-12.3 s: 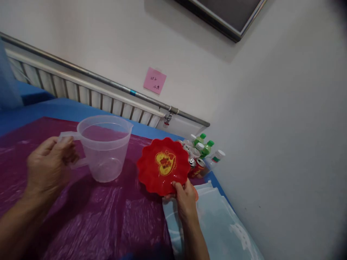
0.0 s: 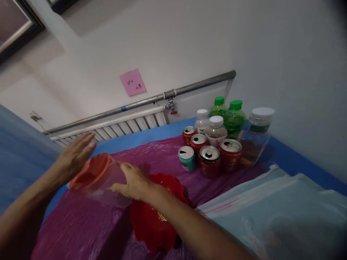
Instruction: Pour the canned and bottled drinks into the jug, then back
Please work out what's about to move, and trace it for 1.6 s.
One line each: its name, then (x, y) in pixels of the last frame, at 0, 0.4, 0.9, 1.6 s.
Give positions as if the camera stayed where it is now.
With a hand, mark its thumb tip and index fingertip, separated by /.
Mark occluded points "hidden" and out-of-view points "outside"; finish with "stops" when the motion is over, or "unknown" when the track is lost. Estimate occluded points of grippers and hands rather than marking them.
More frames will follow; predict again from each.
orange jug lid: (91, 172) (91, 172) (100, 173) (100, 174)

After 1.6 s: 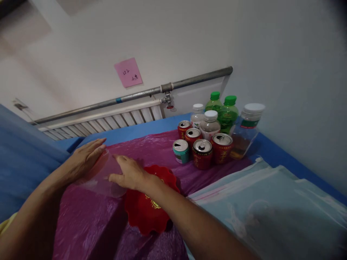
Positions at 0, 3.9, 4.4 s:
right hand: (106, 178)/(111, 155) (104, 177)/(111, 155) (103, 174)/(106, 147)

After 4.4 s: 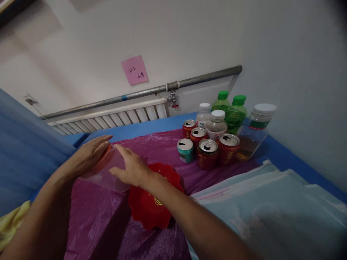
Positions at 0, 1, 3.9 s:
clear plastic jug: (107, 173) (108, 175) (117, 171)
orange jug lid: (100, 159) (97, 158) (107, 156)
right hand: (109, 169)/(112, 143) (125, 165)/(115, 144) (172, 177)/(171, 174)

